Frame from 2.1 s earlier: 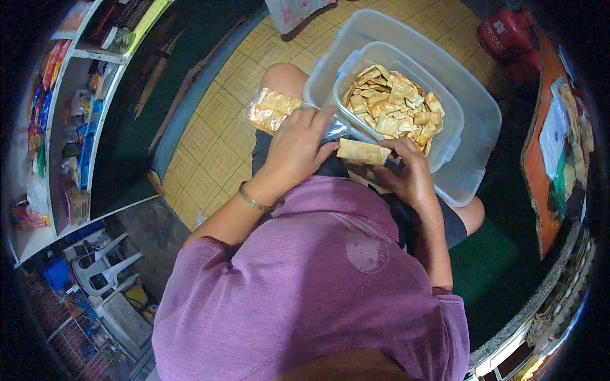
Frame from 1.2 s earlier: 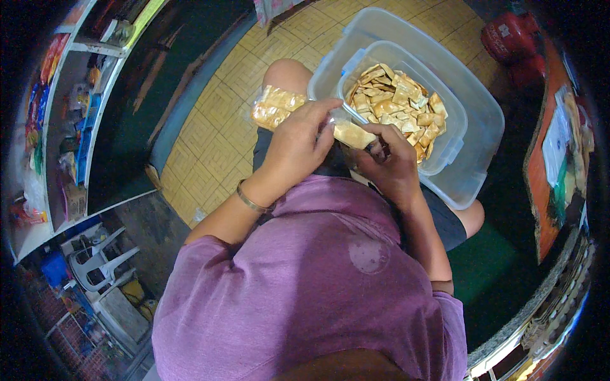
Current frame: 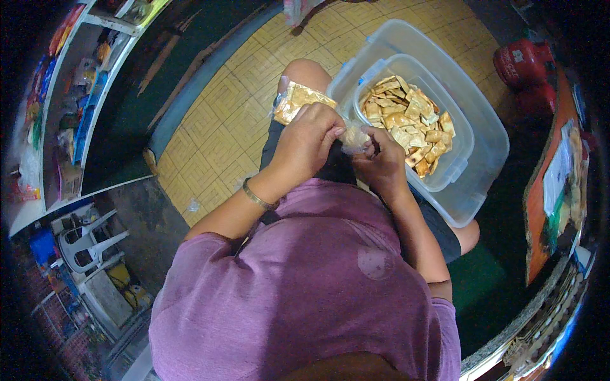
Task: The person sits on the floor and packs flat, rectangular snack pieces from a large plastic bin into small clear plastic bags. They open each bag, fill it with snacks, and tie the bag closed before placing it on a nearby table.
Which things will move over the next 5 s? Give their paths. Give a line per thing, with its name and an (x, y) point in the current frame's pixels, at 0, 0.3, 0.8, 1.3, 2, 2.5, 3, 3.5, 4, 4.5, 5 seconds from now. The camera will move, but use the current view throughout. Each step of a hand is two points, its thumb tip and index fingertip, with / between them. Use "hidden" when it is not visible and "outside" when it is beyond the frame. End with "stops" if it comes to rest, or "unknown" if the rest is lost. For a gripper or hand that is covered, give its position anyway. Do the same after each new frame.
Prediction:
clear plastic bag of crackers: (313, 108) (313, 104) (319, 101) (315, 108) (320, 103) (317, 104) (322, 107) (313, 107) (302, 113) (304, 117) (307, 112)
pale rectangular cracker: (353, 137) (349, 135) (349, 128) (320, 109) (321, 100) (315, 95) (319, 96) (321, 116) (300, 106) (306, 108) (311, 102)
left hand: (338, 131)/(338, 125) (338, 128)/(337, 121) (336, 126)/(334, 121) (353, 138)/(351, 133) (311, 89)/(301, 73) (311, 103)/(301, 72) (331, 118)/(311, 75) (309, 100)/(308, 99) (338, 131)/(335, 118) (344, 143)/(351, 127) (350, 138)/(361, 125)
right hand: (354, 156)/(361, 129) (349, 159)/(358, 128) (353, 149)/(363, 120) (340, 137)/(347, 112) (339, 124)/(344, 103) (335, 117)/(348, 85) (328, 121)/(330, 93) (324, 130)/(323, 105) (333, 132)/(334, 112) (338, 135)/(342, 120) (333, 136)/(334, 100)

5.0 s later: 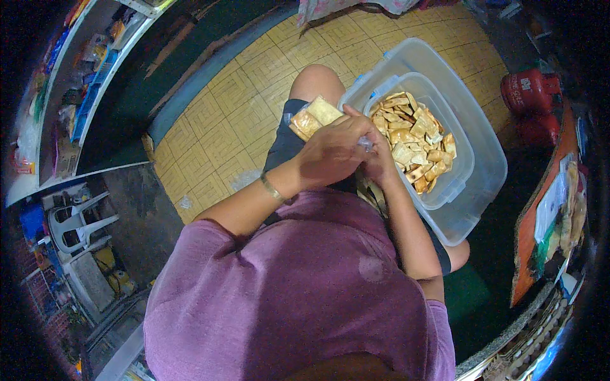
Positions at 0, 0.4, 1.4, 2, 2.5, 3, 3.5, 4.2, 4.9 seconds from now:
clear plastic bag of crackers: (320, 119) (357, 117) (379, 132) (373, 131) (374, 116) (415, 125) (386, 115) (332, 113) (338, 113)
pale rectangular cracker: (325, 110) (353, 111) (369, 111) (367, 111) (360, 108) (357, 103) (354, 98) (312, 94) (312, 91)
left hand: (360, 151)/(372, 140) (383, 147)/(389, 134) (326, 77)/(333, 81) (337, 93)/(352, 101) (339, 96)/(358, 109) (354, 105)/(383, 122) (331, 99)/(344, 97) (274, 102)/(281, 88) (280, 85)/(281, 80)
right hand: (342, 146)/(346, 110) (389, 148)/(376, 116) (393, 131)/(394, 110) (398, 136)/(401, 119) (390, 155)/(420, 134) (462, 94)/(456, 95) (473, 103)/(461, 98) (405, 154)/(400, 142) (436, 154)/(427, 151)

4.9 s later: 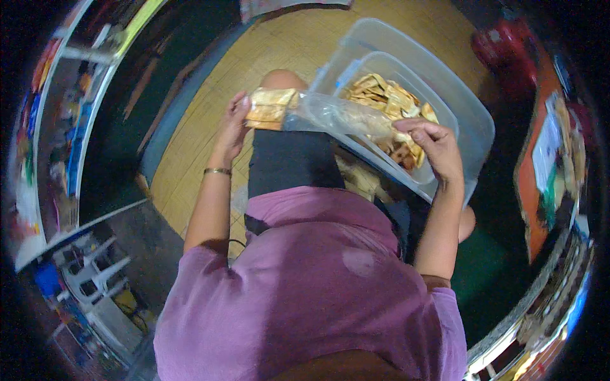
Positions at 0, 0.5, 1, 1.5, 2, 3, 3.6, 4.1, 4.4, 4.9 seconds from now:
clear plastic bag of crackers: (305, 111) (293, 113) (291, 114) (289, 114) (294, 114) (297, 111) (311, 114) (307, 114) (305, 114) (297, 111)
pale rectangular cracker: (274, 97) (262, 97) (261, 97) (260, 97) (262, 96) (264, 95) (283, 98) (284, 100) (282, 99) (275, 97)
toasted rectangular cracker: hidden (430, 115) (430, 115) (430, 115) (426, 110) (439, 130) (420, 145) (396, 148) (389, 144) (363, 130)
left hand: (245, 99)/(246, 94) (219, 94)/(240, 97) (215, 105)/(234, 102) (217, 106)/(234, 101) (219, 105)/(235, 99) (222, 105)/(234, 100) (288, 93)/(277, 77) (375, 141)/(370, 117) (387, 153)/(379, 114) (378, 132)/(379, 98)
right hand: (410, 127)/(401, 127) (447, 128)/(446, 128) (439, 130)/(440, 123) (428, 139)/(429, 126) (424, 117)/(419, 104) (446, 150)/(445, 147) (428, 162)/(431, 157) (401, 156)/(405, 150) (393, 151)/(395, 144) (379, 139)/(379, 132)

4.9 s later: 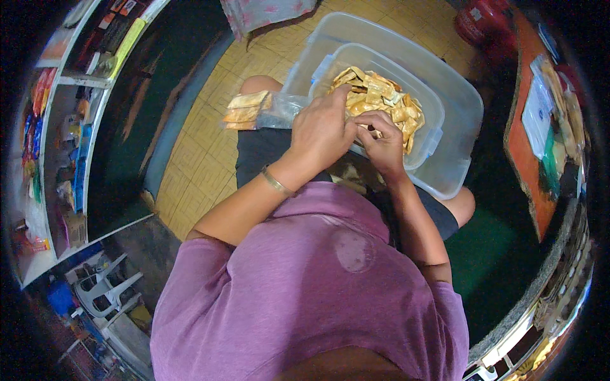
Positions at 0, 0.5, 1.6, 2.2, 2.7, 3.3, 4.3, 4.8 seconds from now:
clear plastic bag of crackers: (272, 110) (274, 111) (266, 113) (261, 117) (262, 127) (266, 125) (274, 131) (271, 127)
pale rectangular cracker: (249, 100) (251, 101) (250, 102) (249, 102) (245, 114) (244, 113) (256, 111) (256, 107)
toasted rectangular cracker: (333, 118) (303, 108) (282, 121) (274, 129) (278, 132) (278, 128) (276, 139) (272, 135)
left hand: (351, 120)/(347, 86) (348, 123)/(346, 86) (324, 129)/(324, 89) (322, 141)/(318, 106) (331, 137)/(329, 105) (320, 162)/(310, 148) (245, 110)/(243, 107) (245, 104)/(245, 105)
right hand: (356, 128)/(354, 120) (338, 124)/(337, 116) (316, 128)/(315, 118) (310, 139)/(307, 132) (316, 135)/(312, 125) (308, 137)/(301, 129) (308, 147)/(291, 138) (302, 148)/(284, 135)

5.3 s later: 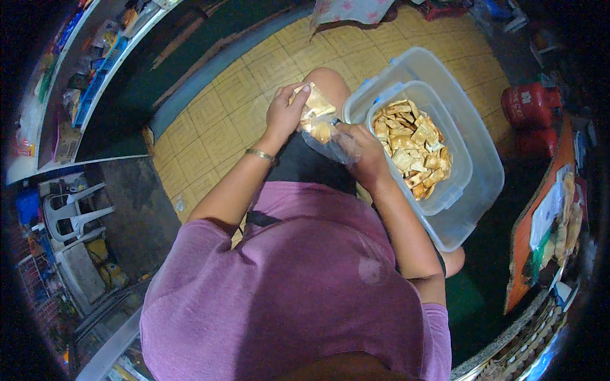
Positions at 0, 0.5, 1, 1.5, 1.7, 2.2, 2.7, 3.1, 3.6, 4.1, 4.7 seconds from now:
clear plastic bag of crackers: (321, 122) (320, 117) (333, 117) (333, 116) (335, 116) (322, 110) (322, 107) (318, 108) (321, 109) (334, 115) (347, 122)
pale rectangular cracker: (318, 101) (317, 100) (315, 97) (310, 94) (316, 97) (311, 95) (318, 95) (316, 94) (319, 95) (328, 99) (342, 105)
toasted rectangular cracker: (321, 130) (320, 120) (342, 124) (335, 124) (338, 124) hidden hidden hidden hidden (350, 128) (350, 127)
left hand: (307, 89)/(303, 88) (303, 86)/(303, 87) (301, 85)/(297, 88) (291, 86)/(287, 91) (306, 91)/(287, 78) (384, 128)/(383, 103) (360, 136)/(356, 124) (370, 118)/(366, 110) (373, 124)/(373, 107) (397, 146)/(401, 137) (339, 91)/(341, 81)
right hand: (342, 148)/(334, 135) (346, 135)/(335, 118) (383, 146)/(387, 122) (372, 141)/(382, 108) (378, 141)/(388, 109) (388, 148)/(397, 129) (392, 138)/(389, 125) (377, 142)/(375, 138) (374, 143)/(377, 130) (380, 138)/(379, 125) (369, 132)/(372, 128)

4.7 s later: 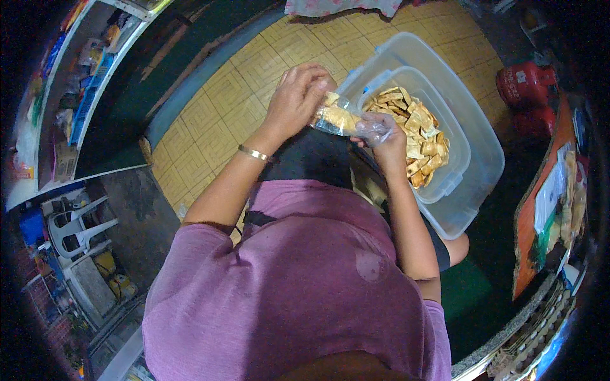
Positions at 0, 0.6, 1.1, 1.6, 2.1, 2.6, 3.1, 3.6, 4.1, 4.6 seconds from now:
clear plastic bag of crackers: (335, 115) (332, 115) (330, 114) (326, 111) (327, 109) (332, 109) (343, 113) (343, 109) (351, 104) (352, 106)
toasted rectangular cracker: (339, 119) (337, 121) (332, 120) (321, 115) (314, 107) (313, 106) (318, 109) (319, 109) (318, 104) (318, 104)
left hand: (323, 84)/(325, 74) (308, 96)/(306, 81) (310, 94)/(307, 73) (307, 96)/(301, 73) (316, 122)/(324, 82) (315, 121)/(324, 88) (318, 125)/(325, 91) (319, 127)/(322, 90) (312, 129)/(319, 76) (305, 130)/(331, 73)
right hand: (359, 123)/(362, 118) (353, 126)/(356, 120) (343, 119)/(350, 113) (335, 119)/(342, 112) (341, 118)/(343, 109) (380, 122)/(374, 114) (426, 121)/(425, 111) (382, 104)/(401, 93) (479, 127)/(482, 124) (455, 159)/(459, 156)

